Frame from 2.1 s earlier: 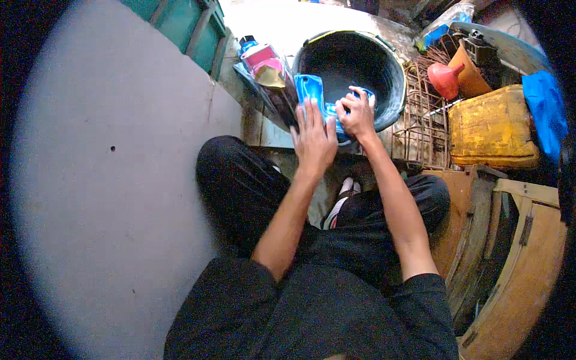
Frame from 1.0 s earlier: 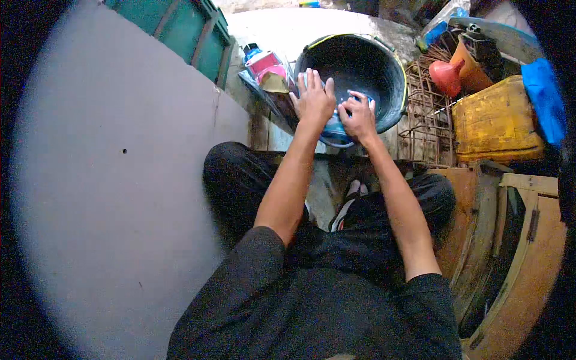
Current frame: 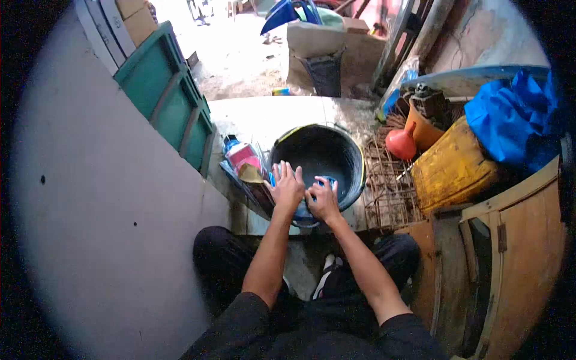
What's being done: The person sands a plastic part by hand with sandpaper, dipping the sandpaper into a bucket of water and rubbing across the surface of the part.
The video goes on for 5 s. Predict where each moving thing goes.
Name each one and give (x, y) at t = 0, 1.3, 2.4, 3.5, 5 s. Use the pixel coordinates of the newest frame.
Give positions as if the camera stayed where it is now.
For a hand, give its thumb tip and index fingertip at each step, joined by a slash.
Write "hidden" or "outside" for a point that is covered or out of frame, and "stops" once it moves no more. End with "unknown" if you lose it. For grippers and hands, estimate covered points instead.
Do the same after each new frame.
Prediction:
left hand: (301, 175)/(287, 164) (301, 189)/(288, 174) (300, 172)/(284, 162) (299, 178)/(287, 165) (297, 176)/(281, 163)

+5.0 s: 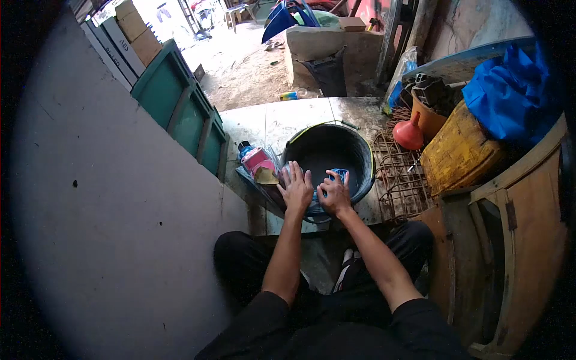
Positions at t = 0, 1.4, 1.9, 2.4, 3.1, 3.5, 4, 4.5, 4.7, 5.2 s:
small gray sandpaper piece: hidden hidden hidden hidden (308, 206) (299, 197) (294, 192) (294, 198) (302, 212) (302, 208)
left hand: (309, 174)/(294, 163) (318, 200)/(303, 189) (314, 194)/(301, 182) (312, 192)/(299, 181) (320, 214)/(307, 201) (316, 201)/(303, 188) (310, 196)/(296, 185) (309, 201)/(296, 190) (318, 217)/(304, 206) (320, 215)/(306, 202)
right hand: (318, 190)/(321, 191) (320, 187)/(326, 165) (325, 185)/(325, 180) stops

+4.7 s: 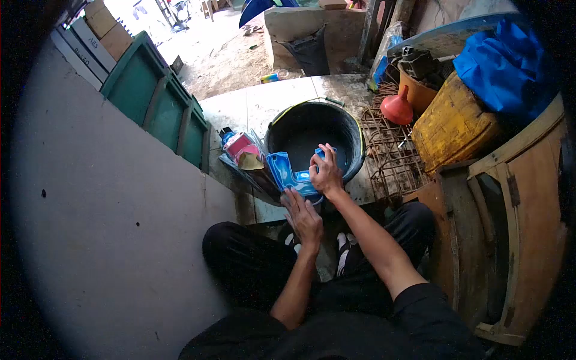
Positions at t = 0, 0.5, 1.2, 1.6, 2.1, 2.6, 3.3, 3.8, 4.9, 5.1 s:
small gray sandpaper piece: (291, 196) (290, 192) (282, 170) (277, 158) (276, 155) (278, 159) (281, 155) (280, 164) (277, 162) (275, 159)

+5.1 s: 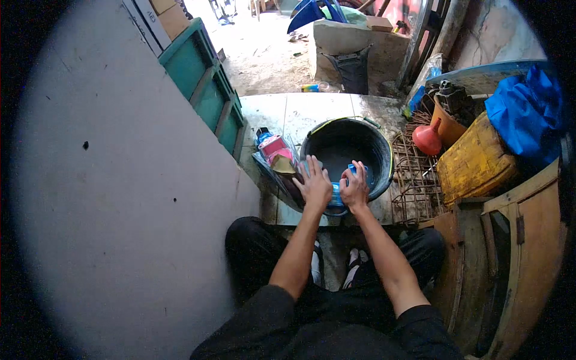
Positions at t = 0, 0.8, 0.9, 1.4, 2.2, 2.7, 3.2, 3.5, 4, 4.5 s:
left hand: (325, 172)/(312, 157) (328, 179)/(313, 166) (326, 167)/(310, 155) (329, 168)/(314, 155) (336, 191)/(322, 176) (329, 178)/(316, 160) (321, 171)/(299, 162) (323, 174)/(307, 160) (329, 173)/(309, 160) (339, 181)/(313, 170)

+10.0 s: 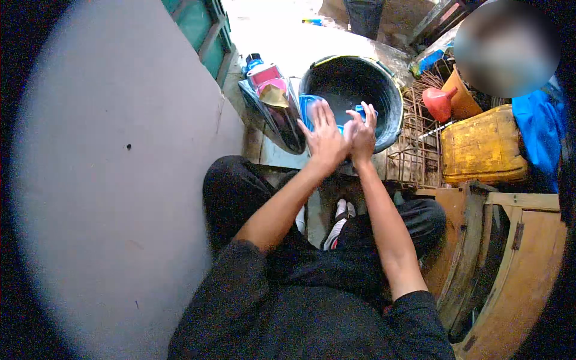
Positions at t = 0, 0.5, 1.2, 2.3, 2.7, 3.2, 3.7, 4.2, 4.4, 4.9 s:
left hand: (353, 122)/(320, 101) (344, 113)/(315, 94) (332, 110)/(309, 91) (340, 123)/(322, 97) (335, 119)/(317, 92) (345, 120)/(319, 101) (333, 104)/(298, 97) (343, 121)/(304, 112) (344, 122)/(306, 113) (337, 113)/(300, 108)

